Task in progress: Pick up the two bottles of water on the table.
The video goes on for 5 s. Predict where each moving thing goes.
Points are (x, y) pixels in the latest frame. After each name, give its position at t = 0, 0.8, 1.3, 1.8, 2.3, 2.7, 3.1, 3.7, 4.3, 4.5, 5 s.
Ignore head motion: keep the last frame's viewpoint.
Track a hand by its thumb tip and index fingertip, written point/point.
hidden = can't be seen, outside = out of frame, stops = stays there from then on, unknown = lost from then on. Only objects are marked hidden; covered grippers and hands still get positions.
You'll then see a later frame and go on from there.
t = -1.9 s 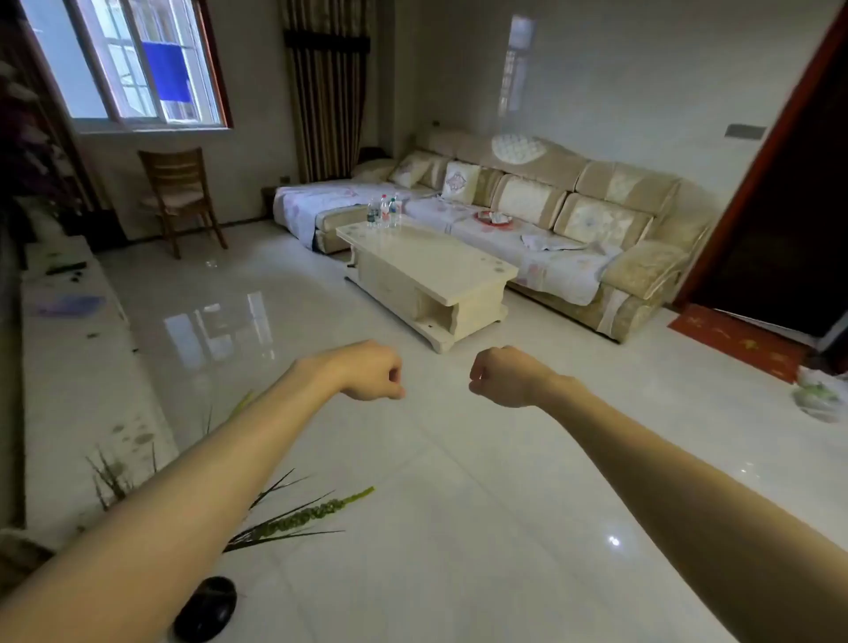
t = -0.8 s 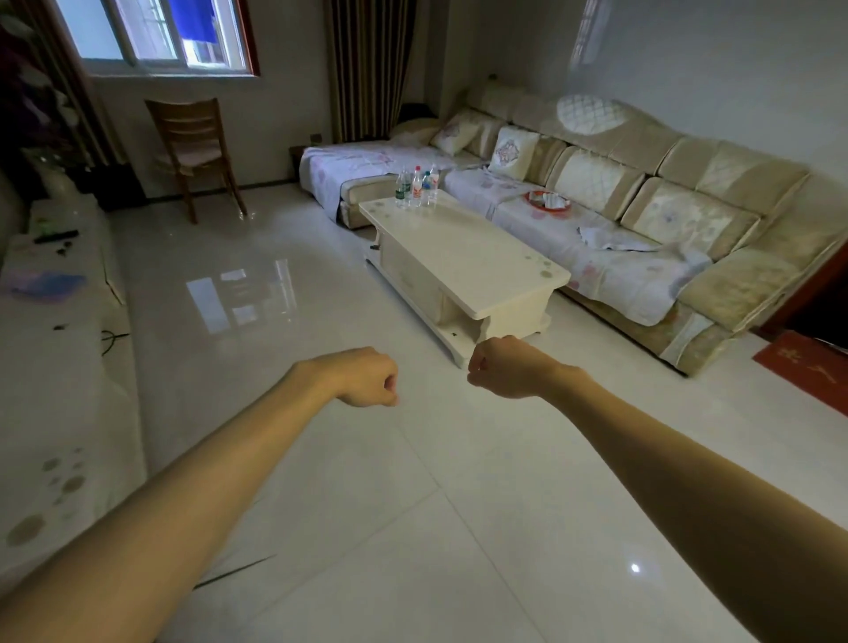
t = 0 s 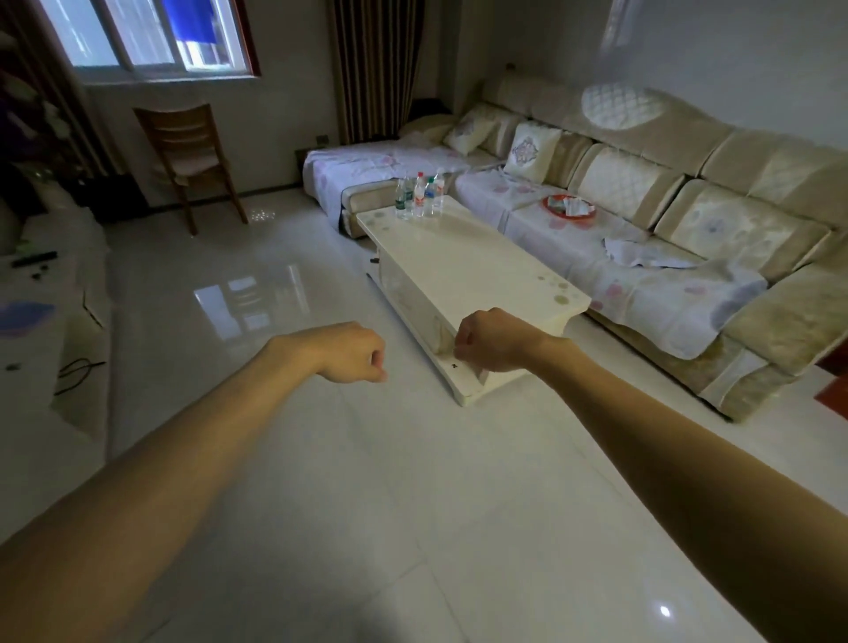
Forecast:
left hand: (385, 373)/(375, 371) (385, 264)/(378, 266) (365, 209)/(360, 212) (362, 166)/(357, 169) (340, 155)/(334, 159) (328, 135)/(325, 140) (316, 132)/(313, 137) (310, 117)/(307, 122) (300, 111)/(299, 116) (304, 112)/(303, 116) (334, 115)/(332, 120)
right hand: (455, 347)/(461, 341) (433, 251)/(441, 257) (412, 203)/(421, 210) (401, 172)/(409, 179) (375, 157)/(379, 162) (358, 135)/(362, 141) (349, 134)/(355, 140) (339, 125)/(346, 131) (327, 115)/(335, 121) (328, 113)/(334, 119) (355, 125)/(358, 130)

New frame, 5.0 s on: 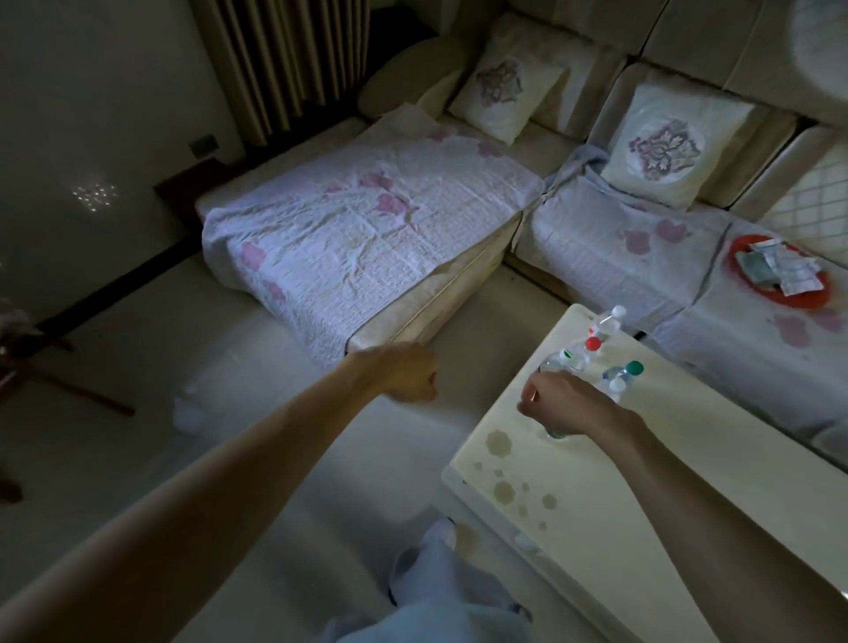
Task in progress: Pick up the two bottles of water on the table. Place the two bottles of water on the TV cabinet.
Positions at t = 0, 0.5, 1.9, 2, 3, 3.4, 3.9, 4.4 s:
green-label water bottle with white and green cap: (554, 365) (554, 365) (552, 368) (546, 364) (484, 321) (383, 328) (140, 425) outside
green-label water bottle with white and green cap: hidden hidden (567, 422) (569, 420) (547, 355) (457, 327) (243, 384) (17, 470)
left hand: (435, 386)/(419, 387) (529, 330)/(512, 333) (549, 379)/(558, 357) (547, 376)/(551, 353) (504, 336)/(485, 300) (407, 346)/(383, 302) (162, 446)/(123, 396) outside
right hand: (525, 399)/(535, 408) (572, 361)/(580, 377) (550, 417)/(580, 424) (553, 410)/(581, 422) (526, 359)/(560, 343) (442, 344)/(461, 310) (223, 415)/(250, 361) (0, 511)/(20, 443)

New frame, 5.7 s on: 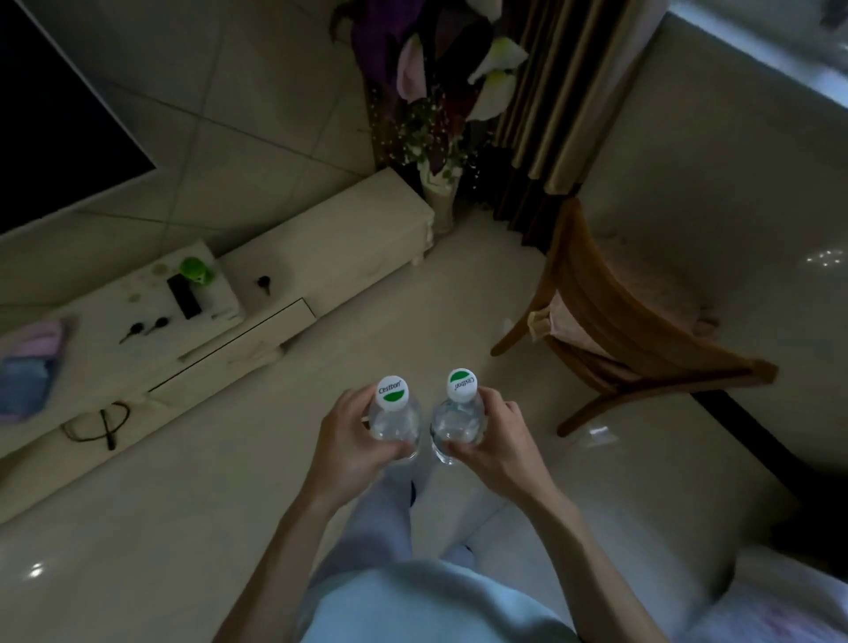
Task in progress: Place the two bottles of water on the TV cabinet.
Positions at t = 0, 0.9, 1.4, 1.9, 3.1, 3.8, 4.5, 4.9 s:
green-label water bottle with white and green cap: (394, 418) (301, 222) (290, 143) (261, 143) (290, 203) (294, 195) (287, 197) (287, 197)
green-label water bottle with white and green cap: (456, 419) (351, 223) (342, 161) (303, 160) (316, 198) (315, 197) (309, 188) (309, 188)
left hand: (416, 448)/(401, 396) (321, 242)/(298, 215) (319, 162)/(285, 143) (283, 153)/(260, 146) (302, 208)/(285, 206) (303, 200)/(289, 196) (219, 177)/(222, 179) (217, 150)/(216, 154)
right hand: (443, 441)/(466, 389) (343, 242)/(357, 219) (340, 177)/(343, 156) (296, 173)/(305, 162) (315, 213)/(321, 200) (314, 209)/(317, 193) (297, 152)/(298, 152) (237, 148)/(238, 150)

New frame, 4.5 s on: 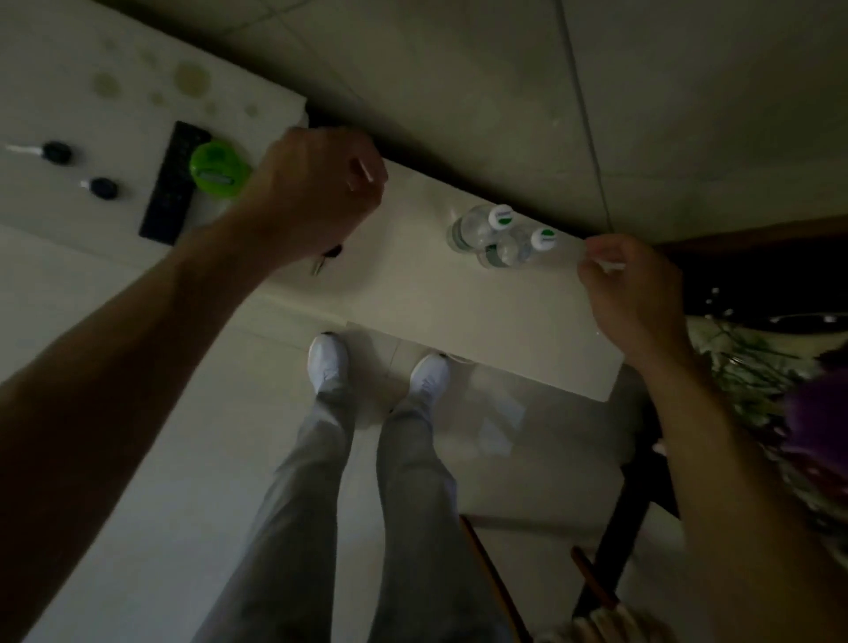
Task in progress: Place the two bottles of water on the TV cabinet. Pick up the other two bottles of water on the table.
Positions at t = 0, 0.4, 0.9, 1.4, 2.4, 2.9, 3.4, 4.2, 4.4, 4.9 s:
left hand: (378, 171)/(385, 169) (347, 380)/(351, 329) unknown
right hand: (586, 260)/(587, 244) (450, 312)/(461, 270) outside unknown

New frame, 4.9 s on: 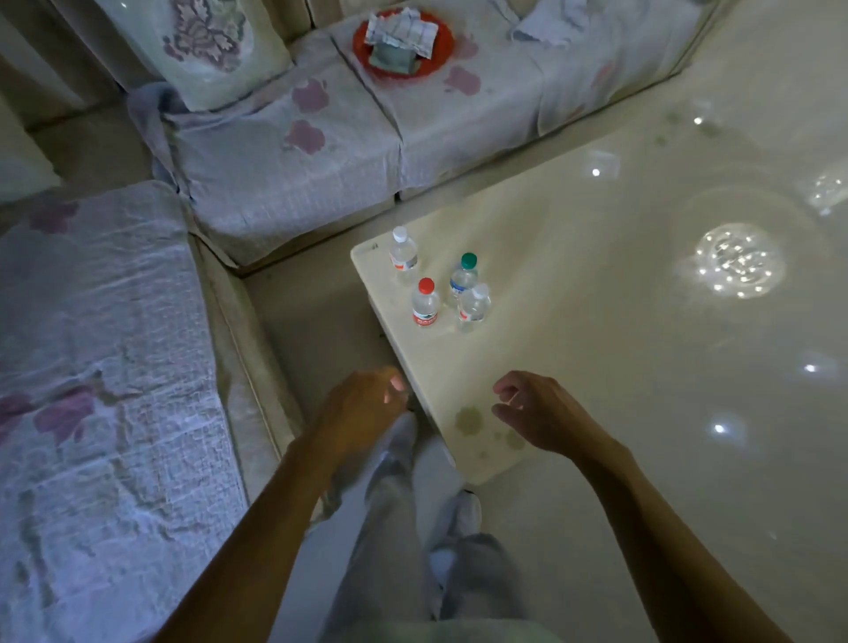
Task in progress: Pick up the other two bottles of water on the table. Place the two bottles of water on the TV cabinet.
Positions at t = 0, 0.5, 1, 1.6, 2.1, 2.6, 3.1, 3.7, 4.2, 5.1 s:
red-capped water bottle: (425, 304) (425, 304) (428, 305) (425, 362) (511, 578) outside outside outside outside hidden
white-capped water bottle with red label: (473, 308) (473, 308) (478, 309) (504, 411) outside outside outside hidden hidden hidden
left hand: (399, 394)/(394, 389) (416, 321)/(403, 298) (435, 312)/(426, 283) (433, 371)/(435, 335) (504, 637)/(548, 584) outside outside unknown
right hand: (494, 406)/(498, 392) (468, 336)/(487, 323) (455, 307)/(484, 300) (482, 398)/(517, 403) outside outside outside unknown

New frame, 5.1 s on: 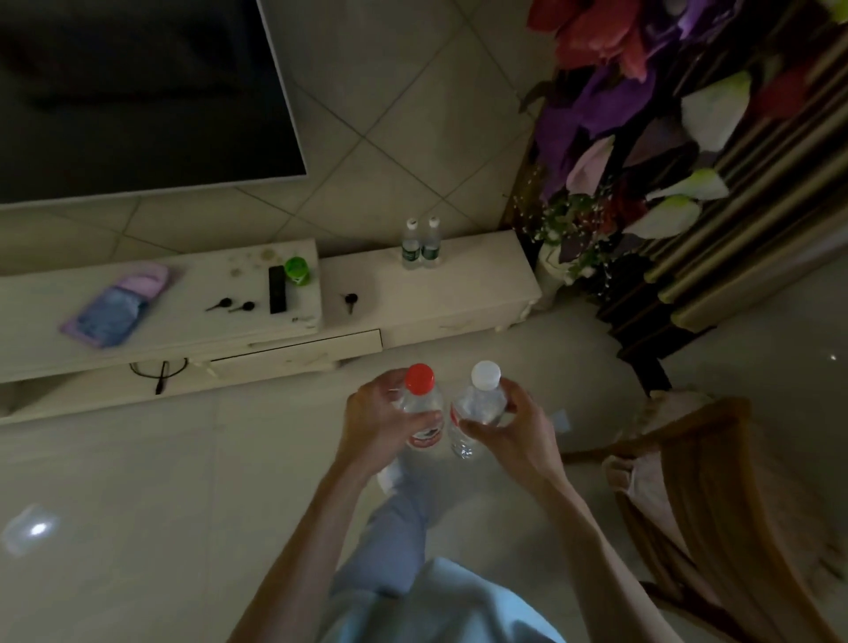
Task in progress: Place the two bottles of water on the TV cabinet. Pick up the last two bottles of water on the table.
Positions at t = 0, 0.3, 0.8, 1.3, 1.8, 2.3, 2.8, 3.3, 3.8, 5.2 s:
red-capped water bottle: (420, 407) (413, 320) (405, 282) (417, 279) (420, 289) (420, 270) (417, 265) (413, 270) (413, 270) hidden
white-capped water bottle with red label: (477, 408) (455, 306) (441, 261) (450, 256) (443, 266) (436, 254) (436, 251) (416, 216) hidden hidden
left hand: (445, 413)/(422, 373) (429, 304)/(413, 277) (419, 255)/(399, 242) (432, 249)/(411, 237) (429, 265)/(416, 254) (422, 255)/(413, 244) (417, 246)/(408, 236) (393, 212)/(389, 212) (363, 204)/(349, 207) outside
right hand: (455, 420)/(488, 378) (439, 319)/(465, 286) (426, 274)/(444, 256) (445, 264)/(449, 248) (433, 272)/(445, 259) (430, 263)/(440, 246) (428, 256)/(442, 242) (414, 206)/(415, 201) (402, 199)/(399, 200) outside

